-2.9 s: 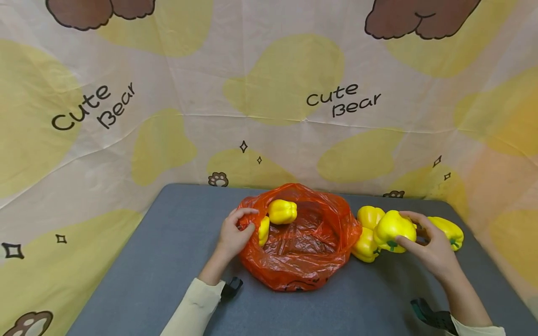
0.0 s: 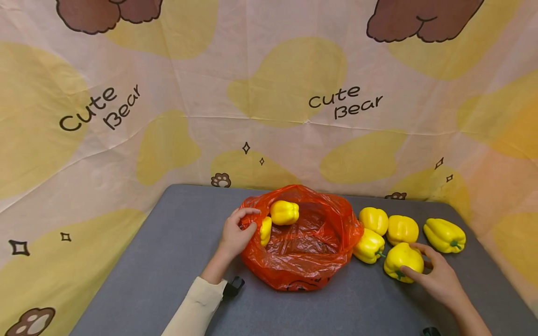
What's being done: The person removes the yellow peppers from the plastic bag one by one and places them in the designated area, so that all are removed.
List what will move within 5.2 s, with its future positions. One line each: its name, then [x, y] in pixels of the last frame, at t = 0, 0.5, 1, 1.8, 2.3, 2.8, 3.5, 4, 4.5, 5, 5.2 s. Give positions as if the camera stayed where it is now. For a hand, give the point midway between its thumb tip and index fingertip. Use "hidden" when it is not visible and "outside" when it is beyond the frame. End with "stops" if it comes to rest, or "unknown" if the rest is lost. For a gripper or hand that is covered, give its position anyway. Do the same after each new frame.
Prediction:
right hand: [403, 254] [406, 251] [405, 232] [361, 208] [331, 204] [306, 203] [286, 209] [281, 213] [278, 217] stops

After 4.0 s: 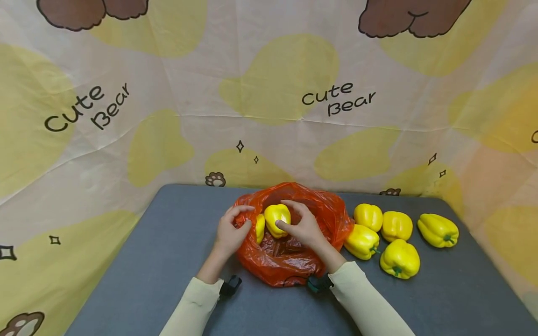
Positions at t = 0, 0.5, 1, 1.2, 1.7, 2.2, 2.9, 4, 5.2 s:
yellow bell pepper: [277, 220] [277, 219] [277, 218] [277, 217] [278, 217] [282, 216] [291, 210] [319, 204] [387, 215]
right hand: [276, 212] [273, 215] [273, 218] [273, 218] [273, 218] [276, 215] [286, 211] [316, 204] [388, 213]

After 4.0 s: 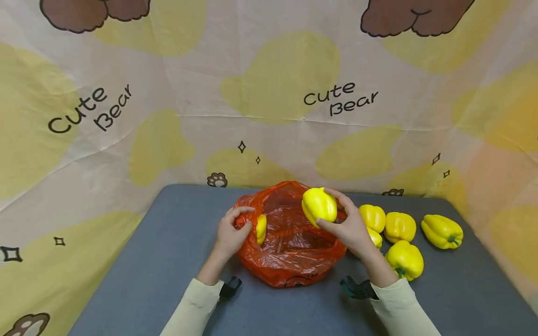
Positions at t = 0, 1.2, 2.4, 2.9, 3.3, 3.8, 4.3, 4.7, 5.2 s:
yellow bell pepper: [319, 206] [389, 217] [438, 237] [437, 245] [434, 249] [433, 251] stops
right hand: [318, 205] [391, 214] [441, 234] [440, 239] [437, 243] [438, 246] [437, 247] [437, 247] [444, 238]

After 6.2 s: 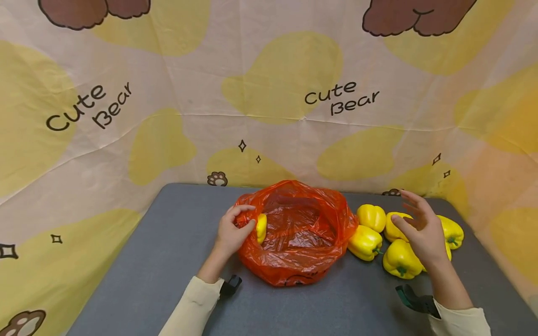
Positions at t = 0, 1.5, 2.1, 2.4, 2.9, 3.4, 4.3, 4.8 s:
right hand: [394, 203] [300, 198] [275, 210] [270, 211] [265, 217] [261, 220] stops

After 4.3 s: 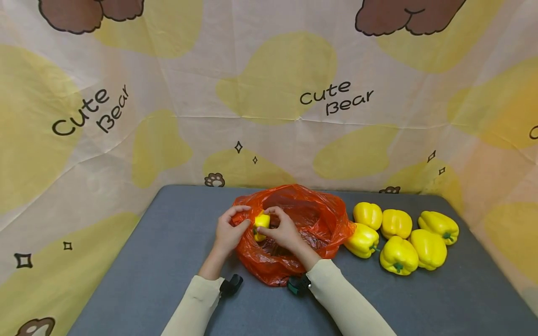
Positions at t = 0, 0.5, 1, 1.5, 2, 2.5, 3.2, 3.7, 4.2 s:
yellow bell pepper: [261, 227] [261, 225] [264, 225] [271, 224] [284, 223] [300, 227] [324, 240] [350, 255] [363, 269]
right hand: [258, 221] [258, 222] [262, 222] [273, 220] [287, 219] [305, 225] [333, 238] [360, 254] [371, 268]

